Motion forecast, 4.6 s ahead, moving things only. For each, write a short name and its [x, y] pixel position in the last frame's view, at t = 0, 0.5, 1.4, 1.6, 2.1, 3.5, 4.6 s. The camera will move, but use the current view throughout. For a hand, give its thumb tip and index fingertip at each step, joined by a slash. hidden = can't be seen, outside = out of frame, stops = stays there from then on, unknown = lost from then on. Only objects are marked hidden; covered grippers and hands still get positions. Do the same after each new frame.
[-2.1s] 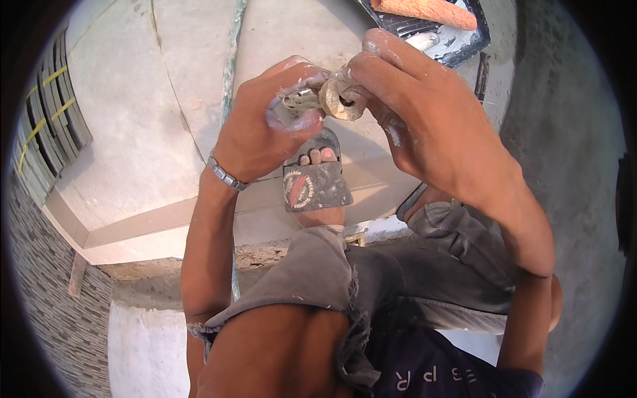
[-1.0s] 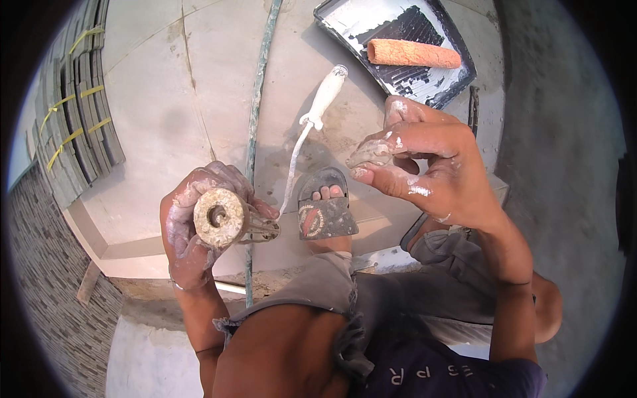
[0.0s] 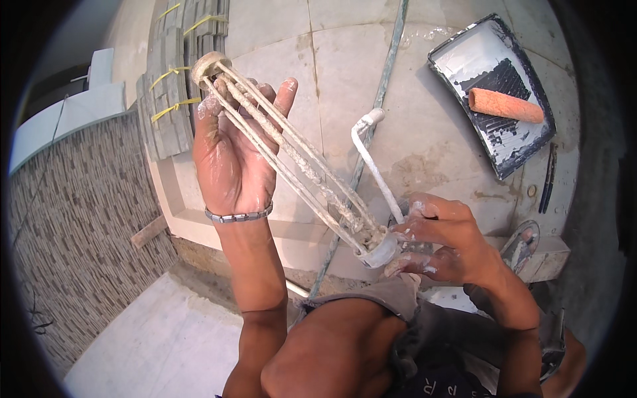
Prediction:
paint-crusted wire roller frame with white handle: [299, 164] [291, 169] [337, 122] [343, 108] [358, 94] [383, 173] [406, 164]
left hand: [202, 100]/[222, 83] [181, 126]/[201, 99] [200, 91]/[238, 34] [203, 78]/[241, 33] [228, 87]/[245, 41] [377, 183]/[380, 156] [406, 173]/[408, 148]
right hand: [394, 277]/[393, 234] [400, 269]/[401, 232] [412, 256]/[420, 234] [415, 256]/[420, 228] [428, 243]/[417, 210] [402, 166]/[394, 154] [452, 163]/[456, 165]

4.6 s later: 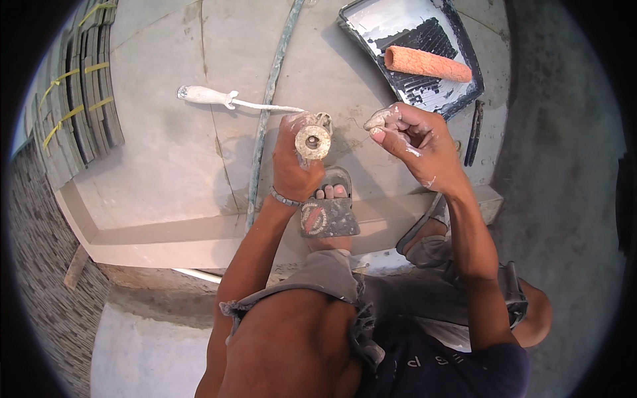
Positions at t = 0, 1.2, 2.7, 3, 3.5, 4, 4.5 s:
paint-crusted wire roller frame with white handle: [314, 137] [278, 136] [288, 123] [287, 123] [269, 119] [276, 114] [307, 128]
thin metal wire: hidden [330, 120] [333, 107] [336, 110] [361, 101] [331, 112] [370, 118]
left hand: [314, 147]/[315, 119] [320, 126]/[301, 116] [321, 119]/[299, 104] [320, 121]/[299, 107] [304, 119]/[289, 97] [313, 116]/[294, 99] [326, 136]/[306, 111]
right hand: [372, 134]/[377, 135] [338, 125]/[345, 130] [343, 108]/[344, 115] [351, 110]/[355, 115] [379, 106]/[383, 107] [349, 116]/[351, 109] [379, 116]/[382, 124]

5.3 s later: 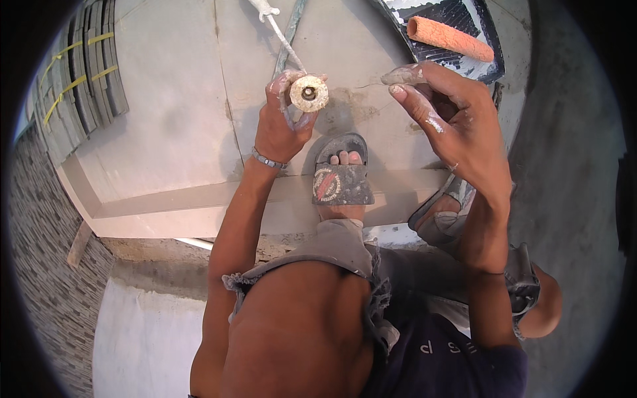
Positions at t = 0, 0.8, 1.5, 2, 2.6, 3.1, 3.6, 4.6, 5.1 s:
paint-crusted wire roller frame with white handle: [307, 97] [314, 116] [340, 99] [336, 93] [338, 86] [334, 71] [323, 54] [328, 55] [334, 65]
thin metal wire: [376, 85] [348, 107] [361, 113] [360, 90] [360, 83] [359, 61] hidden hidden hidden
left hand: [313, 107]/[300, 77] [321, 114]/[316, 93] [336, 106]/[336, 78] [334, 100]/[330, 76] [341, 96]/[335, 72] [333, 85]/[328, 53] [328, 67]/[316, 40] [340, 58]/[328, 52] [324, 68]/[323, 57]
right hand: [398, 92]/[405, 90] [391, 117]/[379, 95] [392, 141]/[392, 131] [392, 100]/[395, 99] [387, 104]/[389, 97] [390, 61]/[384, 55] [387, 20]/[389, 29] [387, 26]/[375, 29] [387, 46]/[377, 48]

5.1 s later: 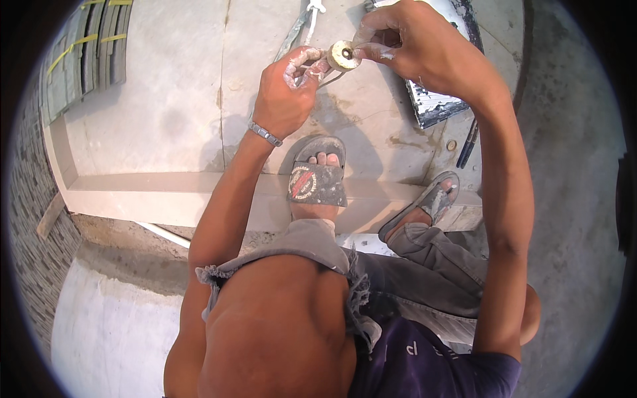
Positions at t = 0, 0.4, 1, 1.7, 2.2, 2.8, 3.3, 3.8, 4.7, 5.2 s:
paint-crusted wire roller frame with white handle: [328, 66] [331, 69] [346, 74] [317, 78] [328, 112] [329, 121] [341, 120] [345, 123] [354, 125] [323, 52]
left hand: [319, 67]/[319, 57] [326, 70]/[330, 59] [341, 71]/[342, 68] [313, 78]/[316, 65] [314, 121]/[324, 101] [319, 127]/[327, 111] [334, 123]/[337, 109] [339, 123]/[339, 112] [348, 84]/[351, 55] outside
right hand: [380, 49]/[370, 50] [415, 54]/[415, 60] [388, 85]/[383, 76] [383, 82]/[363, 69] [389, 140]/[354, 119] [395, 149]/[365, 124] [376, 123]/[381, 131] [381, 136]/[388, 134] [433, 66]/[418, 65] outside

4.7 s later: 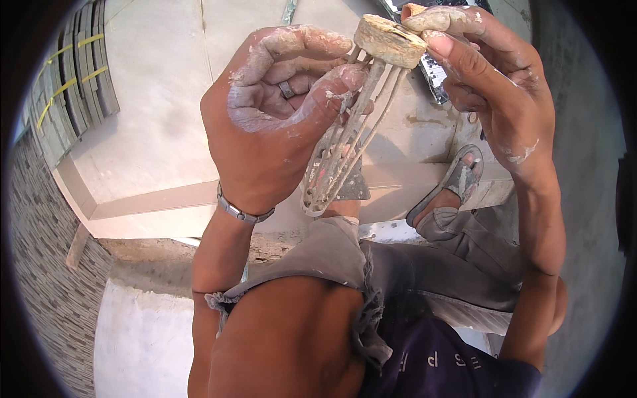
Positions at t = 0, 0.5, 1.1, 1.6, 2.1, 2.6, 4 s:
paint-crusted wire roller frame with white handle: [353, 129] [286, 54] [247, 51] [236, 45] [253, 50] [269, 42] [374, 25]
left hand: [337, 79]/[334, 42] outside [182, 5]/outside outside outside outside outside
right hand: [441, 41]/[422, 40] outside outside unknown

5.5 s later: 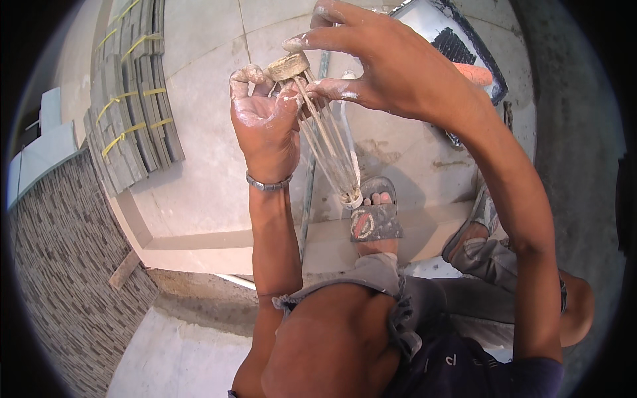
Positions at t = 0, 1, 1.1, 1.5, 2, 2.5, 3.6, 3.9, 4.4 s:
paint-crusted wire roller frame with white handle: [323, 134] [325, 136] [326, 138] [328, 129] [320, 127] [299, 73] [292, 70] [299, 63] [312, 59]
left hand: [290, 89]/[262, 72] [283, 87]/[286, 70] [284, 89]/[285, 71] [298, 79]/[288, 69] [319, 87]/[290, 56] [308, 60]/[296, 44] [327, 50]/[309, 32] [331, 49]/[315, 31] [331, 45]/[323, 31]
right hand: [342, 85]/[311, 50] [327, 87]/[309, 48] [330, 96]/[327, 66] [354, 89]/[339, 44] [341, 76]/[346, 48] [348, 53]/[351, 31] [368, 22]/[367, 11] [369, 21]/[370, 11] [376, 17]/[378, 8]

